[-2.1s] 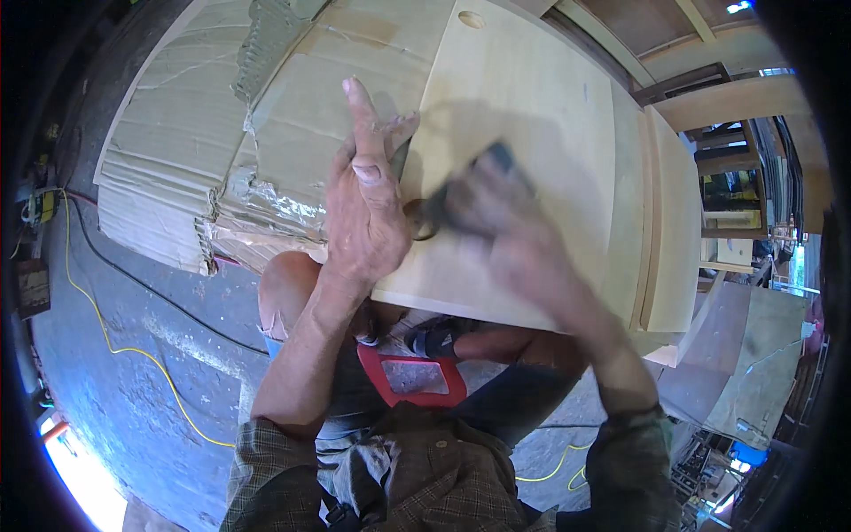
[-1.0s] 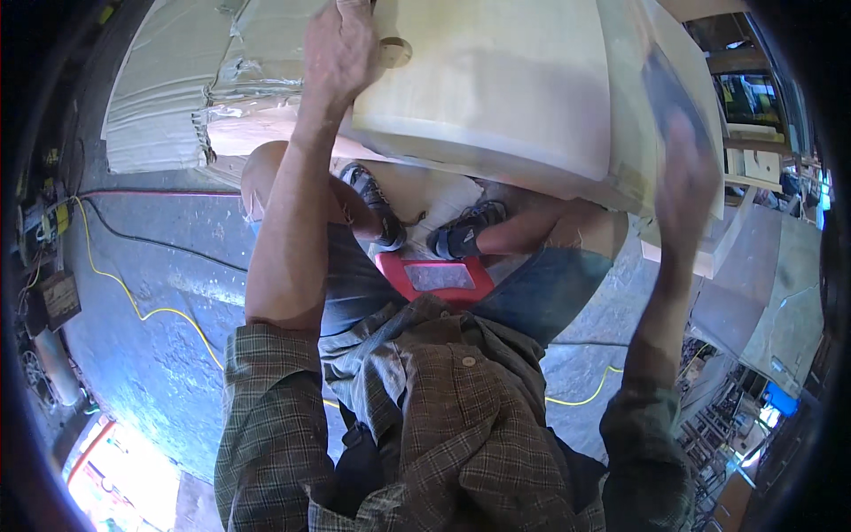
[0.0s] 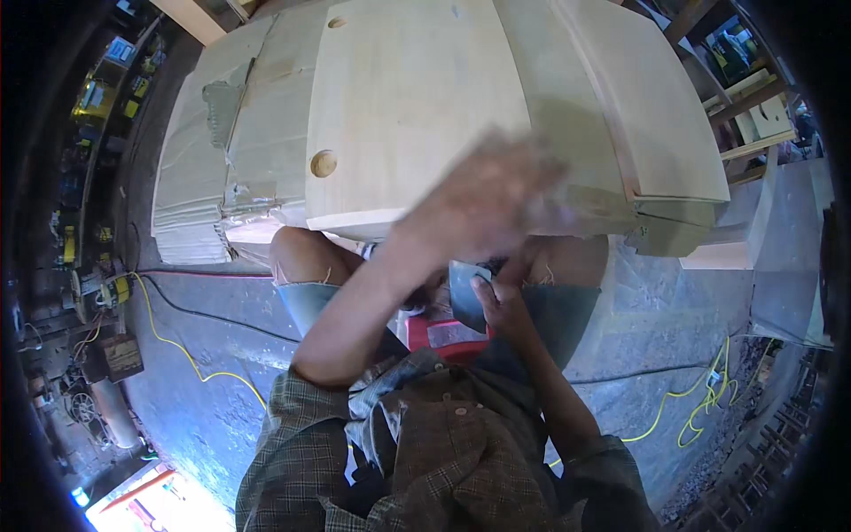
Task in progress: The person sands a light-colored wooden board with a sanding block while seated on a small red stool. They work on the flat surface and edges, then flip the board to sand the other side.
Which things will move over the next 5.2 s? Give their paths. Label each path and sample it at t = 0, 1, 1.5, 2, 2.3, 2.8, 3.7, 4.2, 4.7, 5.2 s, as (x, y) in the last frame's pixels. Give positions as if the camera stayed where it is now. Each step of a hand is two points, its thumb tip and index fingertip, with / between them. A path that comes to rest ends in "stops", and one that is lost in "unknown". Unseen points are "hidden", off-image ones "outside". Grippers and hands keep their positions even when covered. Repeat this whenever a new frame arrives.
light wooden board with hinge holes: (415, 90) (415, 90) (415, 90) (415, 90) (416, 85) (397, 69) (407, 148) (405, 155) (414, 134) (414, 140)
blue-gray sanding pad: (469, 293) (438, 307) (429, 317) (432, 312) (450, 306) (448, 301) (451, 302) (453, 303) (443, 300) (574, 192)
left hand: (553, 225)/(563, 186) (527, 145)/(532, 123) (463, 28)/(437, 14) (501, 109)/(488, 73) (498, 229)/(522, 178) (433, 182)/(452, 119) (467, 339)/(470, 301) (496, 264)/(498, 201) (328, 218)/(314, 189) (310, 227)/(322, 225)
right hand: (473, 288)/(474, 287) (441, 314)/(437, 298) (437, 333)/(432, 312) (438, 324)/(431, 306) (442, 313)/(438, 298) (447, 308)/(449, 297) (460, 309)/(462, 304) (456, 304)/(461, 297) (455, 315)/(454, 308) (586, 166)/(583, 147)

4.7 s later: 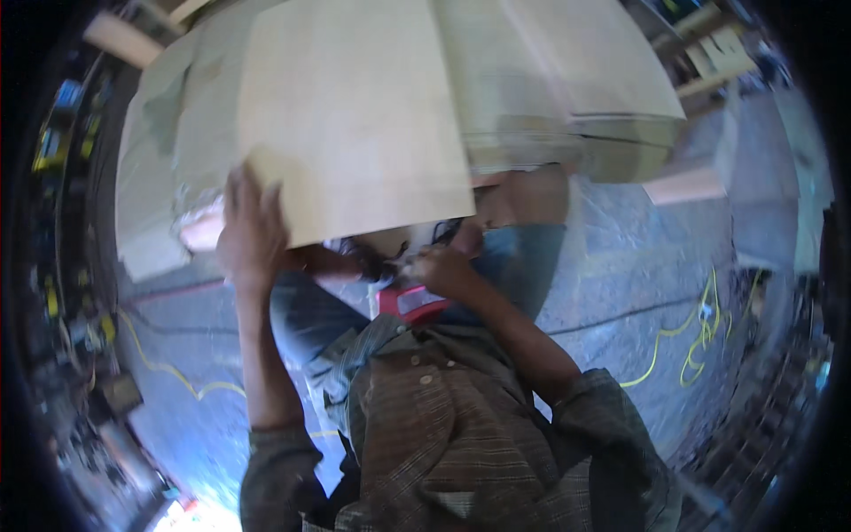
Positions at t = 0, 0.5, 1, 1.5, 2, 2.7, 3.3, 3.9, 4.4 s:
light wooden board with hinge holes: (348, 104) (349, 108) (292, 152) (303, 178) (274, 196) (342, 194) (353, 192) (357, 170) (353, 172)
blue-gray sanding pad: (403, 263) (502, 118) (426, 64) (444, 71) stops
left hand: (273, 197)/(256, 171) (254, 206)/(267, 204) (222, 278)/(229, 253) (222, 289)/(225, 258) (207, 279)/(223, 246) (252, 146)/(261, 145) (327, 98)/(295, 69) (301, 49)/(293, 49) (324, 40)/(320, 33)
right hand: (417, 277)/(415, 269) (508, 88)/(507, 76) (418, 71)/(435, 45) (410, 164)/(417, 141) (426, 108)/(412, 101) (503, 173)/(503, 135) (492, 202)/(483, 181) (484, 209)/(474, 200) (480, 213)/(469, 208)

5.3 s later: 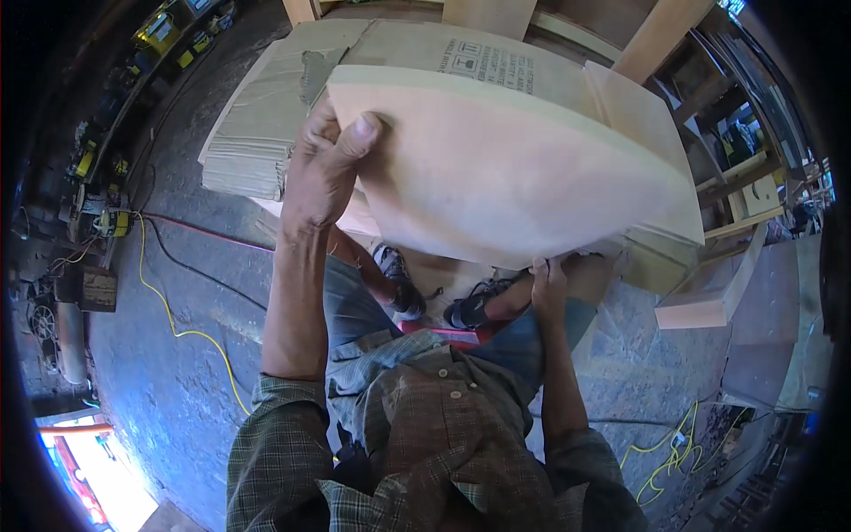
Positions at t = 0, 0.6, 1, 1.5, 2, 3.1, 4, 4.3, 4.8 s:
light wooden board with hinge holes: (499, 173) (463, 183) (405, 168) (392, 183) (463, 204) (507, 161) (438, 179) (466, 209) (595, 182)
left hand: (365, 125)/(375, 92) (322, 146)/(332, 116) (273, 153)/(288, 130) (278, 165)/(291, 144) outside outside/(497, 18) (344, 143)/(350, 122) (363, 189)/(380, 171) (550, 128)/(555, 127)
right hand: (538, 259)/(537, 253) (536, 260)/(536, 255) (547, 231)/(557, 200) (512, 231)/(520, 193) (555, 164)/(540, 173) (515, 219)/(485, 224) (576, 246)/(579, 203) (602, 266)/(584, 235) (654, 288)/(656, 268)

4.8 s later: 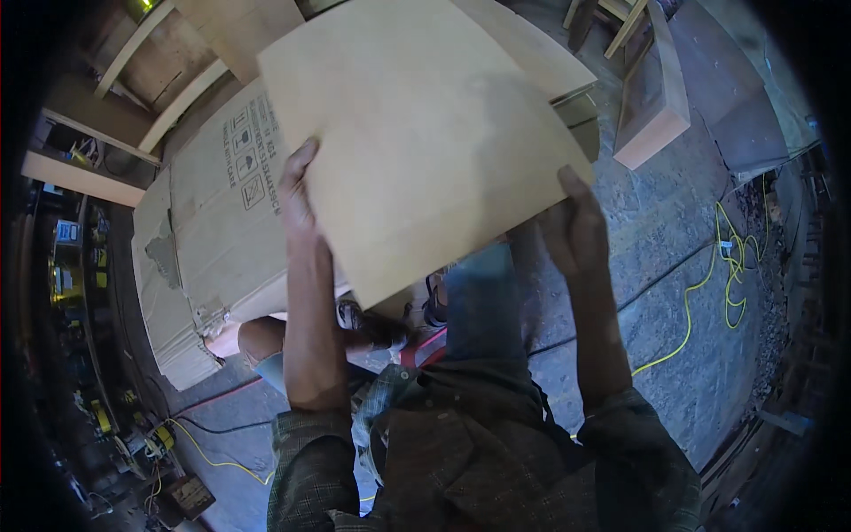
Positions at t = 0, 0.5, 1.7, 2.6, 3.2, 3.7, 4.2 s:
light wooden board with hinge holes: (419, 126) (473, 82) (475, 64) (467, 46) stops
left hand: (309, 146)/(325, 129) (403, 75)/(395, 74) (482, 151)/(455, 97) (492, 153)/(447, 96) (363, 316)/(345, 286) (199, 288)/(183, 270) (185, 306)/(171, 296)
right hand: (561, 181)/(553, 153) (593, 107)/(590, 135) (593, 67)/(595, 78) (597, 66)/(599, 67) (475, 64)/(482, 51) (473, 42)/(484, 33) (424, 3)/outside

